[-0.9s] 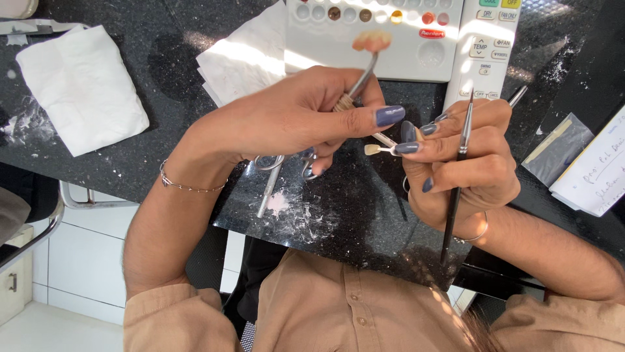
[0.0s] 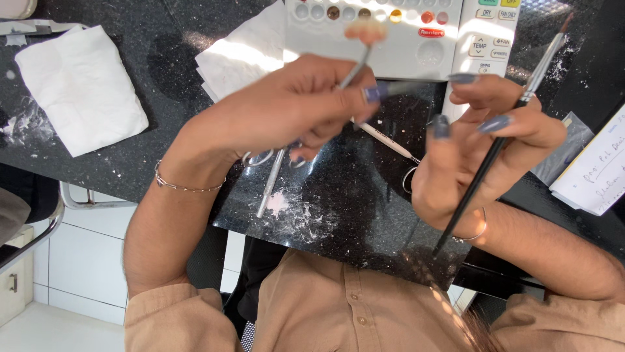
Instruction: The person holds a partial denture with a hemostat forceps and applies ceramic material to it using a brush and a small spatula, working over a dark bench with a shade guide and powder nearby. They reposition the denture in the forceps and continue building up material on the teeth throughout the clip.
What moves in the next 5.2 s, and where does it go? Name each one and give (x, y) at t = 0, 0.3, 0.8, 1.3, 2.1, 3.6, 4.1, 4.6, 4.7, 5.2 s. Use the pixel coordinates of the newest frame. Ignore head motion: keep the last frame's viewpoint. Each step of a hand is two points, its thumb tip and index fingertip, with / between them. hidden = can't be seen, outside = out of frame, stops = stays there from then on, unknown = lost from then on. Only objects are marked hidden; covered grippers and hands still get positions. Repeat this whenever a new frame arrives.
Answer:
metal hemostat forceps: (337, 93) (331, 81) (338, 93) (336, 94) (311, 57) (295, 40) (265, 71) (256, 140) (236, 95) (267, 66)
partial denture: (366, 31) (356, 11) (368, 32) (369, 33) hidden (301, 72) (377, 33) (424, 147) (390, 179) (305, 152)
black-handled fine brush: (503, 135) (475, 188) (462, 172) (449, 160) (453, 176) (457, 167) (460, 163) (429, 141) (419, 138) (473, 233)
tooth shade guide tab: (408, 88) (402, 57) (392, 99) (385, 111) (368, 155) (388, 171) (390, 170) (380, 153) (376, 151) (355, 141)
left hand: (369, 104)/(362, 122) (362, 79)/(349, 107) (370, 93)/(344, 124) (364, 88)/(356, 136) (310, 45)/(336, 69) (289, 6)/outside (352, 92)/(346, 84) (267, 169)/(290, 160) (230, 141)/(278, 133) outside/(246, 68)
right hand: (442, 134)/(481, 131) (452, 194)/(425, 159) (423, 150)/(428, 141) (398, 132)/(433, 139) (389, 165)/(440, 174) (399, 155)/(447, 161) (411, 143)/(455, 147) (379, 113)/(410, 101) (373, 120)/(402, 101) (485, 250)/(453, 223)

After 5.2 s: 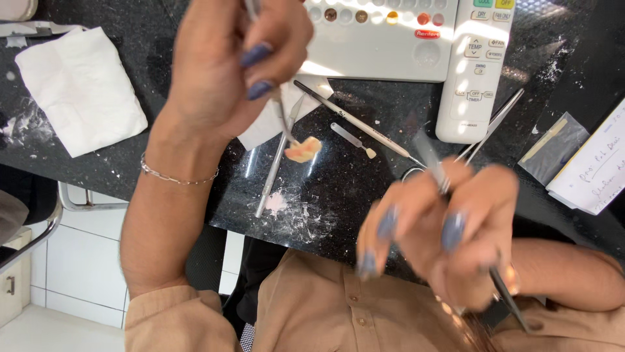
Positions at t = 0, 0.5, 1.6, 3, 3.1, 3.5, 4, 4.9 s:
metal hemostat forceps: (266, 64) (327, 72) (305, 70) (319, 64) (317, 62) (320, 67) stops
partial denture: (304, 150) (338, 164) (319, 160) (322, 137) (321, 137) (320, 143) stops
black-handled fine brush: (471, 230) (433, 314) (501, 158) (476, 191) (476, 189) (490, 197) (480, 193) (485, 190)
left hand: outside/(245, 66) (279, 24)/(302, 72) outside/(296, 56) outside/(344, 57) outside/(343, 55) (337, 8)/(349, 62) (334, 8)/(349, 60) (346, 6)/(363, 53)
right hand: (483, 246)/(450, 220) (479, 316)/(426, 303) (473, 163)/(480, 132) (445, 184)/(452, 164) (446, 179)/(454, 161) (473, 193)/(444, 167) (452, 177)/(445, 158) (458, 179)/(458, 158)

